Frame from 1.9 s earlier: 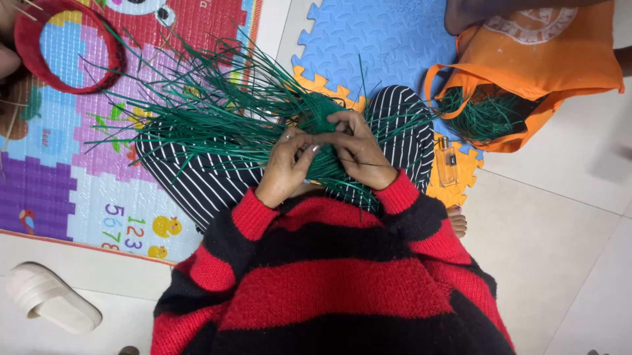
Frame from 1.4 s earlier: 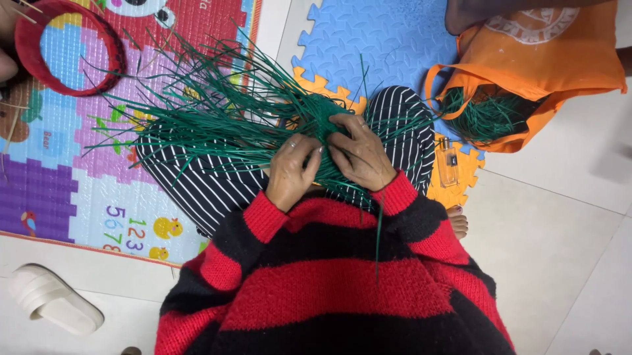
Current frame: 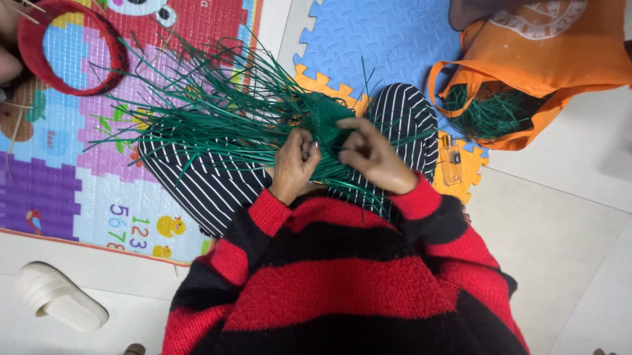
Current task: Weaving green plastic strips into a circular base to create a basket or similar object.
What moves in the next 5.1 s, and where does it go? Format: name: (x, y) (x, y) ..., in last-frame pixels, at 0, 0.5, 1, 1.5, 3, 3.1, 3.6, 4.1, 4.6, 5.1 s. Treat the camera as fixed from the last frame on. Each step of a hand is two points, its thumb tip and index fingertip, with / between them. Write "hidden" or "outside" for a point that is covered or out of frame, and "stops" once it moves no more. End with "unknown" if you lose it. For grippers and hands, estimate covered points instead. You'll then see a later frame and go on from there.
right hand: (343, 157)/(339, 123) (402, 138)/(399, 123) (326, 147)/(335, 145) (335, 145)/(339, 147) (331, 152)/(340, 150) (334, 154)/(341, 147) (323, 141)/(323, 137) (326, 137)/(322, 142) (325, 135)/(327, 137) (338, 134)/(337, 135)

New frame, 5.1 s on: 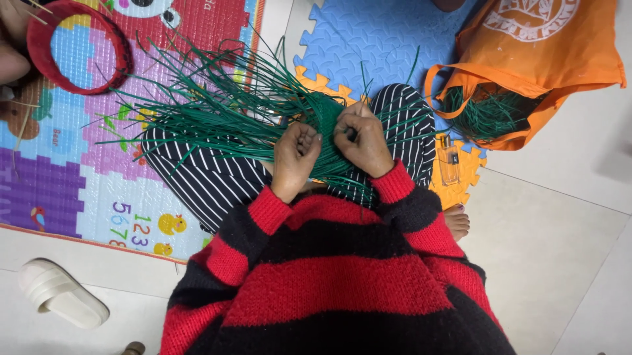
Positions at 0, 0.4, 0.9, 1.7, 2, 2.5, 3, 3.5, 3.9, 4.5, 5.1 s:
right hand: (339, 134)/(338, 136) (421, 100)/(423, 100) (341, 132)/(332, 125) (329, 141)/(331, 139) (317, 153)/(315, 150) (326, 129)/(328, 130) (328, 135)/(332, 134) (336, 132)/(340, 132) (329, 133)/(326, 129) (336, 128)/(317, 121) (332, 132)/(331, 132)

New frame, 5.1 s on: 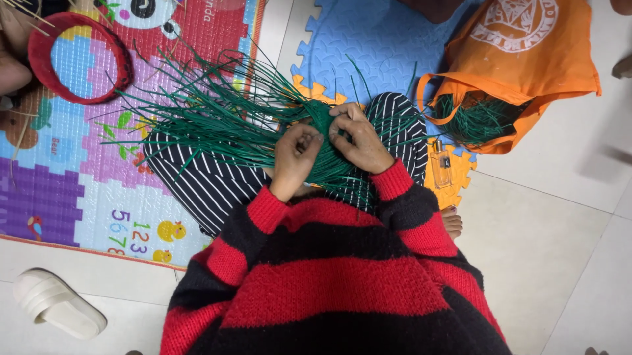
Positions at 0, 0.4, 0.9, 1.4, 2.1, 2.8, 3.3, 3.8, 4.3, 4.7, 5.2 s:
right hand: (332, 137)/(331, 137) (334, 135)/(334, 136) (382, 107)/(386, 100) (331, 140)/(326, 138) (330, 138)/(332, 137) (368, 114)/(372, 113) (328, 134)/(328, 130) (328, 129)/(319, 122) (326, 132)/(329, 133) (357, 120)/(360, 119) (367, 119)/(361, 114)

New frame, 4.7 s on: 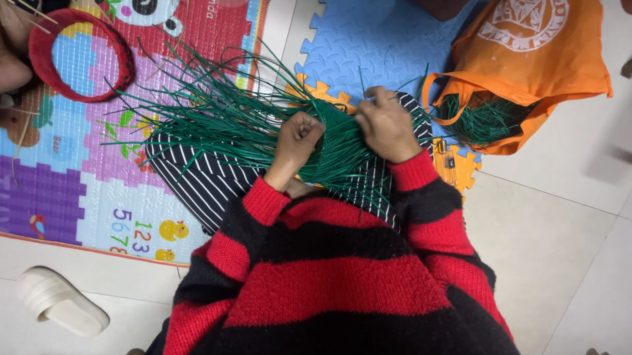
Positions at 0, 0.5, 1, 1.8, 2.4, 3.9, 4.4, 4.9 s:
right hand: (359, 116)/(362, 115) (370, 115)/(364, 110) (324, 123)/(322, 114) (340, 126)/(339, 114) (329, 124)/(325, 121) (325, 126)/(323, 118) (328, 119)/(323, 113) (331, 120)/(330, 121)

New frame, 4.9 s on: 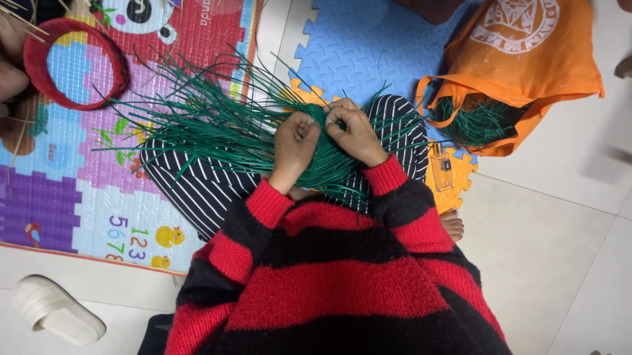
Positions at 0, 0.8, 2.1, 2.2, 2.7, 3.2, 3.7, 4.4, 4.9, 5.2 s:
right hand: (328, 125)/(327, 126) (333, 125)/(329, 113) (337, 123)/(339, 122) (339, 121)/(342, 112) (329, 129)/(326, 127) (326, 123)/(328, 122) (329, 125)/(334, 123) (324, 128)/(324, 125) stops

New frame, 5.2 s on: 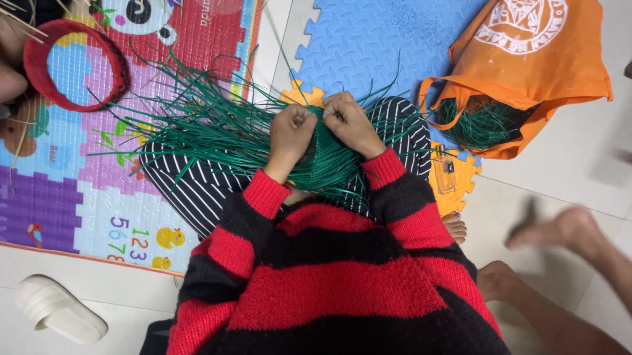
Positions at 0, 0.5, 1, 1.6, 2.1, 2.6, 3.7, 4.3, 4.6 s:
left hand: (311, 118)/(311, 121) (317, 124)/(315, 122) (306, 129)/(306, 129) (308, 136)/(311, 119) (311, 154)/(317, 130) (311, 149)/(312, 139) (321, 164)/(313, 155) (317, 163)/(316, 159) (314, 165)/(319, 160)
right hand: (323, 118)/(324, 120) (323, 121)/(319, 107) (325, 126)/(318, 114) (336, 133)/(341, 126) (341, 145)/(348, 119) (302, 187)/(325, 127) (326, 157)/(320, 152) (322, 155)/(327, 154) (320, 163)/(318, 155)

